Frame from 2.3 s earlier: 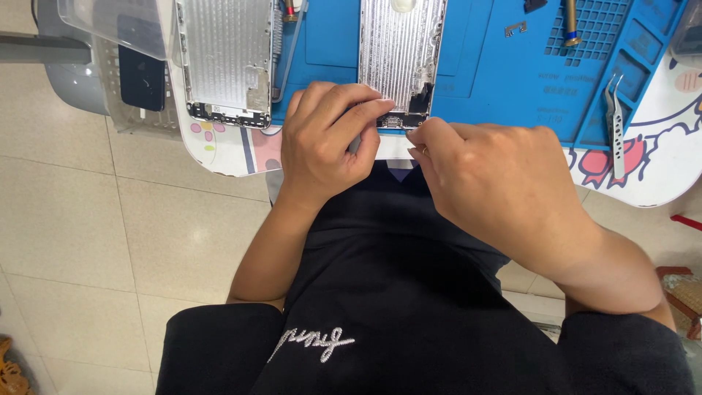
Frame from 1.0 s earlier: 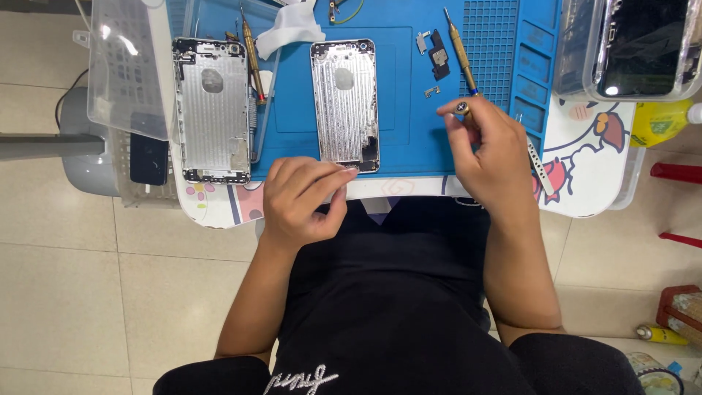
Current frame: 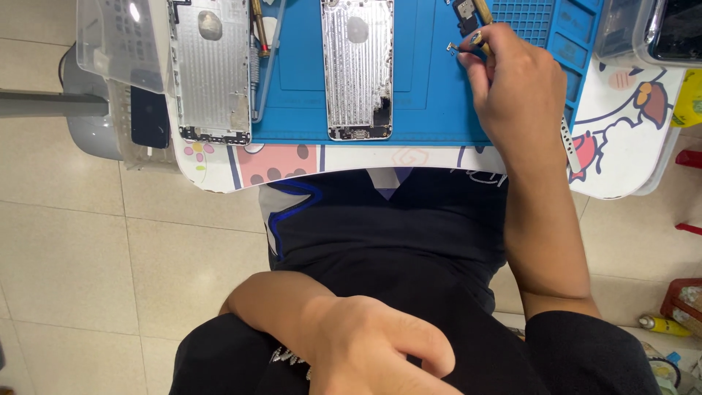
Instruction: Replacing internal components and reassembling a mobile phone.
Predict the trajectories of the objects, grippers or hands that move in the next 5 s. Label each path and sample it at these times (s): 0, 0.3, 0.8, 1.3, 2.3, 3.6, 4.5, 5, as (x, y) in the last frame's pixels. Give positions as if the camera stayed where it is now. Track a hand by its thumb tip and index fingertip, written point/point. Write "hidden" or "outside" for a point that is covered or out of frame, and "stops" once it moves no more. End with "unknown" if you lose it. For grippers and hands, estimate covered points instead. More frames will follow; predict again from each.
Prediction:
gold precision screwdriver with black band: (483, 44) (480, 43) (483, 46) (480, 41) (407, 118) (394, 116) (391, 128) (398, 149)
small metal bracket: (453, 47) (454, 44) (462, 40) (457, 40) hidden (360, 123) (369, 120) (372, 117)
left hand: (432, 366)/(417, 374) (436, 375)/(408, 381) (344, 126)/(349, 104) (335, 123)/(339, 103) (371, 141)/(365, 121) (343, 116)/(351, 102) (348, 141)/(357, 117) (349, 134)/(358, 115)
right hand: (462, 53)/(472, 47) (468, 53)/(480, 46) (470, 50)/(486, 41) (465, 49)/(487, 36) (393, 127)/(390, 113) (379, 129)/(382, 125) (384, 128)/(372, 114) (385, 135)/(376, 124)

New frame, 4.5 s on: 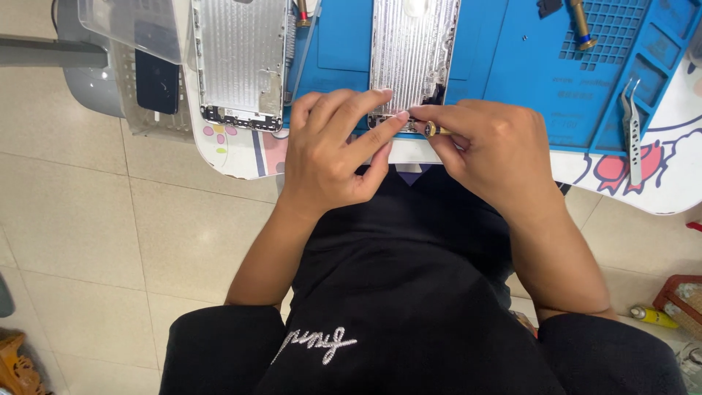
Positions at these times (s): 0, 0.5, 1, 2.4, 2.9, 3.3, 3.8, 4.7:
gold precision screwdriver with black band: (438, 129) (442, 154) (447, 158) (514, 98) (524, 107) (606, 132) (579, 79) (528, 104)
left hand: (385, 141)/(401, 116) (386, 132)/(402, 111) (386, 137)/(402, 104) (408, 134)/(427, 93) (406, 134)/(421, 95) (408, 132)/(426, 92) (410, 131)/(427, 92) (423, 130)/(414, 91)
right hand: (428, 128)/(417, 111) (427, 134)/(420, 122) (432, 134)/(427, 121) (485, 89)/(535, 22) (495, 91)/(523, 49) (633, 119)/(580, 85) (609, 98)/(560, 70) (528, 94)/(513, 95)

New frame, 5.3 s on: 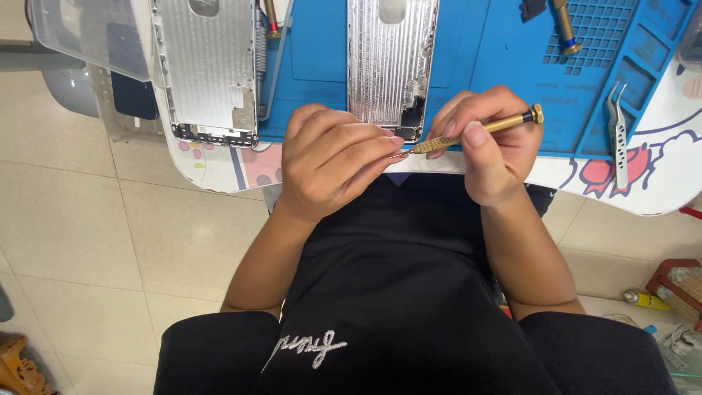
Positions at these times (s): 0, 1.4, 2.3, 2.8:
left hand: (402, 155)/(396, 143) (405, 159)/(390, 142) (388, 153)/(378, 130) (384, 154)/(377, 136)
right hand: (469, 123)/(459, 128) (474, 119)/(461, 122) (497, 112)/(460, 110) (461, 144)/(452, 121)

